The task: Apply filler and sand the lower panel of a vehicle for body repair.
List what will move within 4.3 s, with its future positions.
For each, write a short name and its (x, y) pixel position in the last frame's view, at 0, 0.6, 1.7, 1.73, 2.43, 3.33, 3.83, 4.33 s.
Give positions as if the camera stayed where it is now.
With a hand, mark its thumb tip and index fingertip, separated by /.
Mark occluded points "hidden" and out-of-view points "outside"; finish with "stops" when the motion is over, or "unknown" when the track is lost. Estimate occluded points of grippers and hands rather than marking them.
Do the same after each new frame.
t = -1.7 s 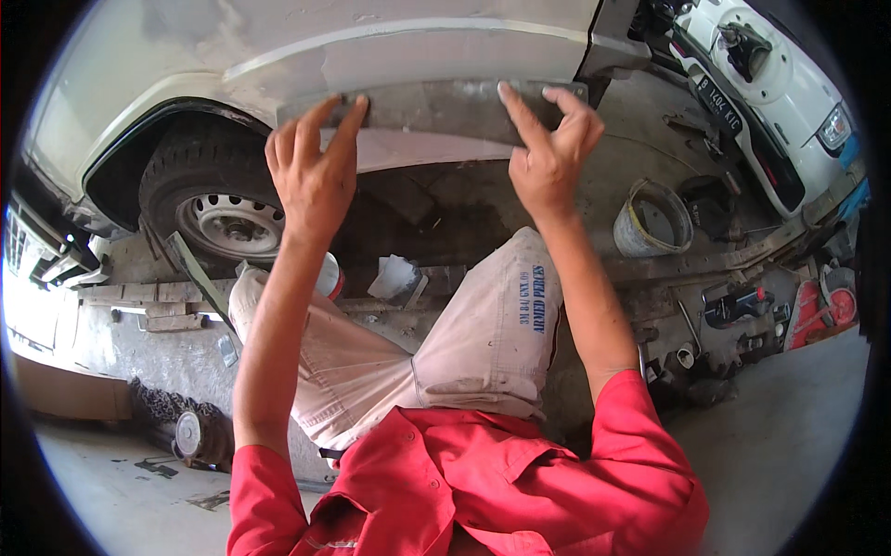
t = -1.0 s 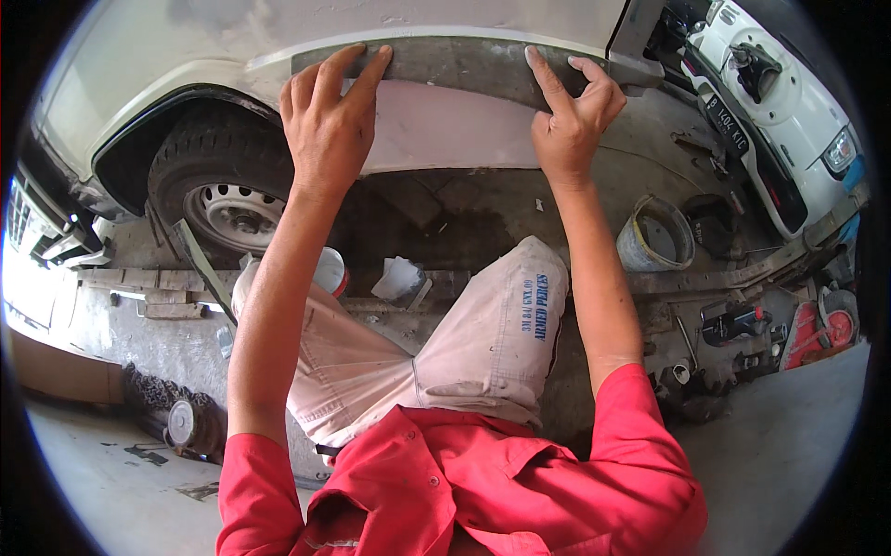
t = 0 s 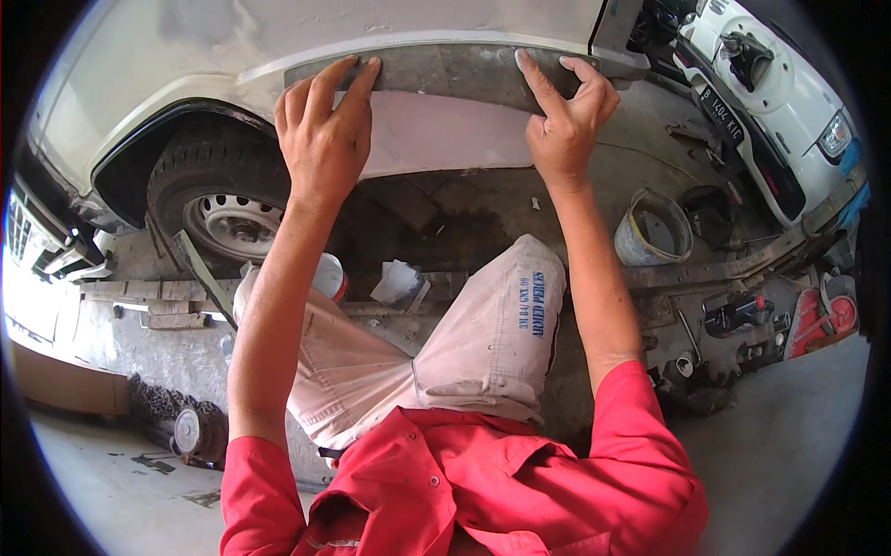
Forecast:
long flexible metal spreader blade: (443, 71) (446, 69) (444, 68) (442, 68) (445, 94) (446, 144) (444, 165) (441, 179)
left hand: (358, 100)/(377, 65) (355, 97)/(378, 64) (356, 94)/(378, 60) (356, 93)/(378, 60) (365, 119)/(384, 88) (376, 168)/(393, 141) (381, 188)/(396, 163) (384, 202)/(396, 179)
right hand: (554, 108)/(516, 61) (549, 106)/(512, 60) (552, 103)/(514, 57) (552, 104)/(514, 57) (548, 125)/(510, 83) (528, 155)/(498, 133) (519, 175)/(490, 156) (510, 191)/(485, 173)

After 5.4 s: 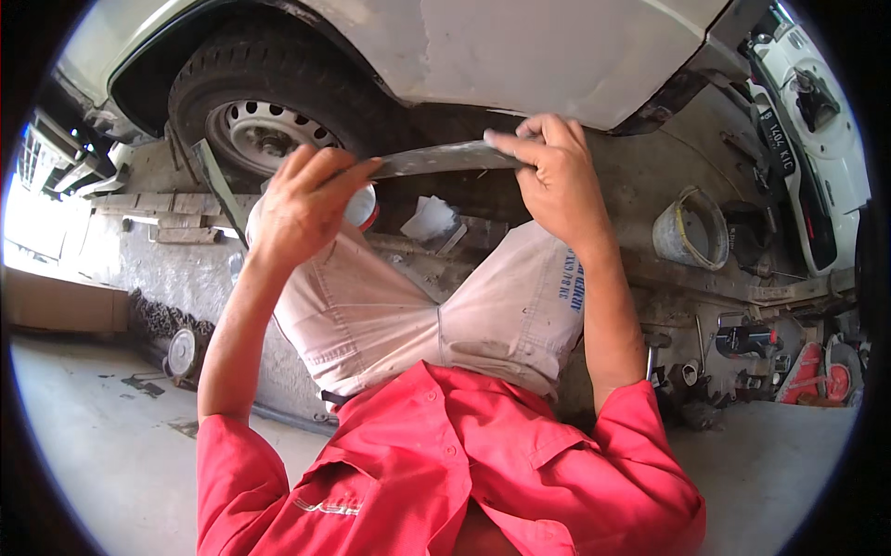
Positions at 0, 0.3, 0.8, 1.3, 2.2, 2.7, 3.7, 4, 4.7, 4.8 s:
long flexible metal spreader blade: (434, 158) (335, 136) (228, 150) (266, 159) (390, 167) (389, 175) (397, 109) (336, 106) (362, 44) (414, 55)
small metal putty scraper: (427, 221) (427, 221) (427, 221) (435, 203) (549, 130) (538, 135) (392, 265) (373, 305) (392, 294) (417, 263)
metal putty scraper with strip handle: (451, 236) (451, 236) (451, 236) (458, 234) (499, 104) (489, 114) (347, 262) (328, 298) (380, 247) (408, 212)
left hand: (343, 189)/(371, 162) (260, 224)/(264, 216) (232, 253)/(242, 243) (252, 253)/(264, 251) (309, 260)/(319, 268) (310, 265)/(313, 277) (329, 232)/(336, 244) (289, 209)/(313, 215) (312, 184)/(337, 189) (333, 203)/(346, 199)
right hand: (532, 164)/(495, 130) (480, 178)/(473, 167) (442, 223)/(457, 206) (450, 198)/(457, 186) (574, 109)/(573, 85) (555, 111)/(556, 82) (411, 241)/(408, 217) (386, 286)/(380, 261) (396, 278)/(370, 258) (418, 246)/(390, 225)

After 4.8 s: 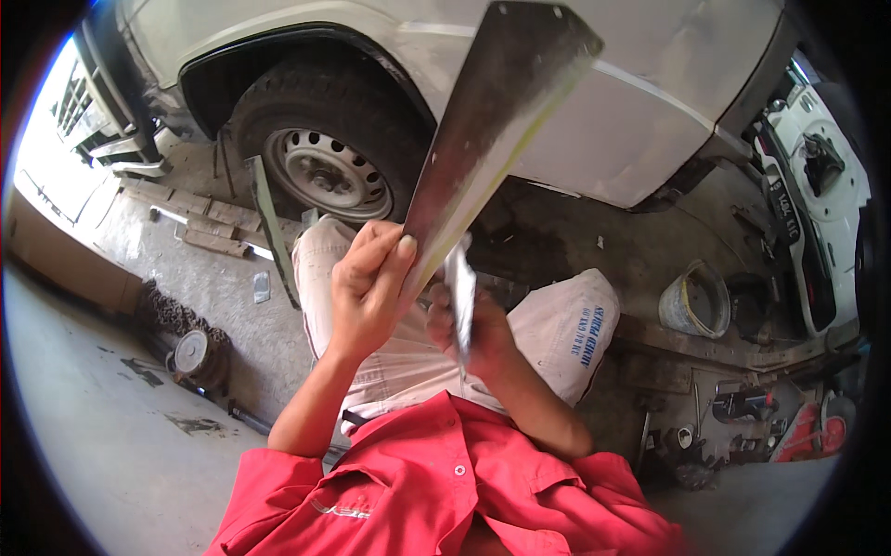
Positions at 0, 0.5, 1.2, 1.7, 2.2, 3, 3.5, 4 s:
long flexible metal spreader blade: (487, 132) (452, 165) (516, 142) (484, 202) (479, 183) (267, 164) (308, 231) hidden
small metal putty scraper: (461, 306) (570, 253) (494, 314) (605, 244) (580, 226) (472, 320) (506, 308) (498, 316)
metal putty scraper with strip handle: (457, 261) (565, 188) (485, 257) (620, 188) (554, 194) (467, 280) (509, 263) (502, 274)
left hand: (404, 242)/(413, 241) (374, 269)/(385, 274) (414, 236)/(427, 239) (388, 269)/(391, 282) (388, 258)/(386, 277) (265, 237)/(272, 225) (307, 295)/(307, 290) (328, 295)/(329, 292)
right hand: (464, 291)/(440, 270) (568, 236)/(545, 211) (497, 292)/(461, 264) (633, 228)/(637, 194) (611, 216)/(614, 189) (505, 306)/(509, 279) (530, 295)/(531, 273) (521, 305)/(523, 285)

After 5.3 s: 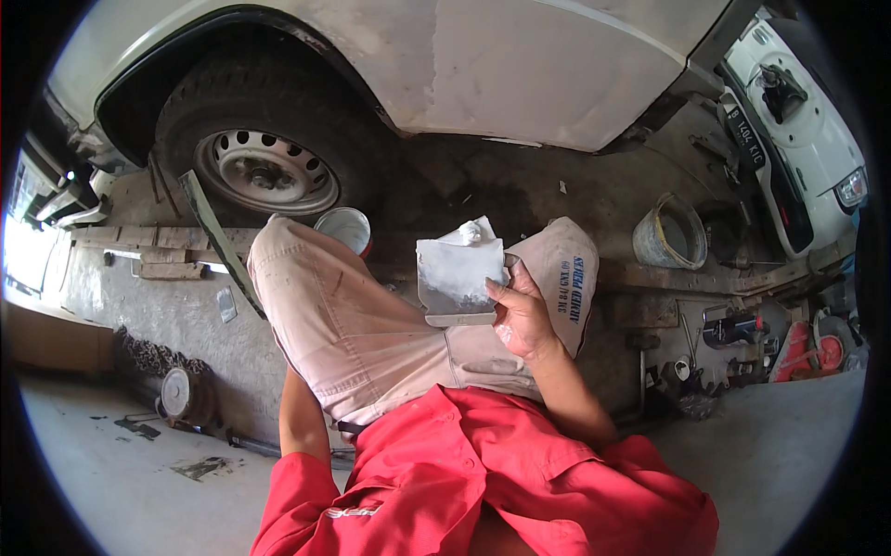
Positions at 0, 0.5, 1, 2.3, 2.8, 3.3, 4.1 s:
small metal putty scraper: (459, 275) (442, 268) (465, 267) (536, 187) (562, 168) (554, 166) (519, 160)
metal putty scraper with strip handle: (472, 234) (462, 218) (489, 222) (402, 267) (400, 283) stops
left hand: (265, 276)/(264, 277) (240, 302)/(247, 283) (423, 276)/(431, 272) (364, 279)/(368, 260) (360, 288)/(362, 274) (362, 293)/(364, 277) (364, 298)/(365, 281)
right hand: (490, 283)/(489, 254) (470, 287)/(465, 252) (506, 289)/(489, 266) (534, 212)/(539, 186) (556, 189)/(559, 162) (544, 180)/(549, 158) (509, 177)/(512, 154)

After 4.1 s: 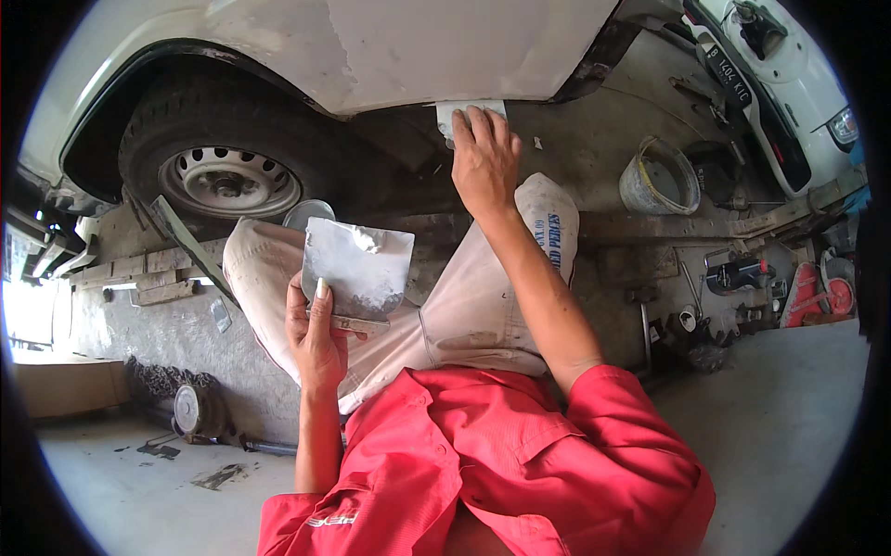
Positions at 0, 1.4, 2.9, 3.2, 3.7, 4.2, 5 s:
small metal putty scraper: (469, 120) (442, 152) (464, 120) (438, 162) (444, 172) (638, 28) (563, 101)
metal putty scraper with strip handle: (355, 272) (313, 241) (346, 267) (347, 266) (322, 255) (351, 271) (357, 271)
left hand: (320, 288)/(320, 271) (282, 268)/(271, 238) (317, 288)/(310, 260) (324, 283)/(312, 253) (296, 273)/(280, 242) (325, 284)/(314, 259) (327, 286)/(317, 261)
right hand: (461, 139)/(460, 115) (442, 181)/(448, 152) (440, 148)/(456, 114) (443, 192)/(443, 159) (477, 195)/(453, 182) (647, 26)/(645, 40) (562, 109)/(573, 97)

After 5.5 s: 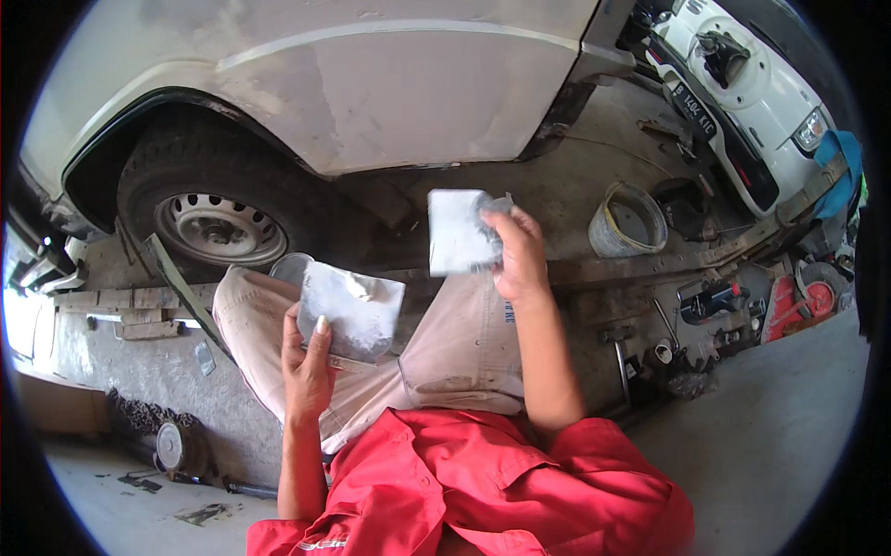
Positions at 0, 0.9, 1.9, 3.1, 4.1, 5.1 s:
small metal putty scraper: (465, 232) (361, 210) (352, 196) (352, 140) (321, 135) (312, 100)
metal putty scraper with strip handle: (348, 314) (277, 249) (255, 285) (273, 285) stops
left hand: (322, 323)/(314, 303) (255, 272)/(238, 249) (247, 302)/(233, 291) (267, 303)/(254, 294) stops
right hand: (487, 216)/(478, 211) (380, 242)/(356, 203) (383, 199)/(353, 170) (371, 171)/(356, 160) (345, 154)/(324, 147) (338, 120)/(311, 120)

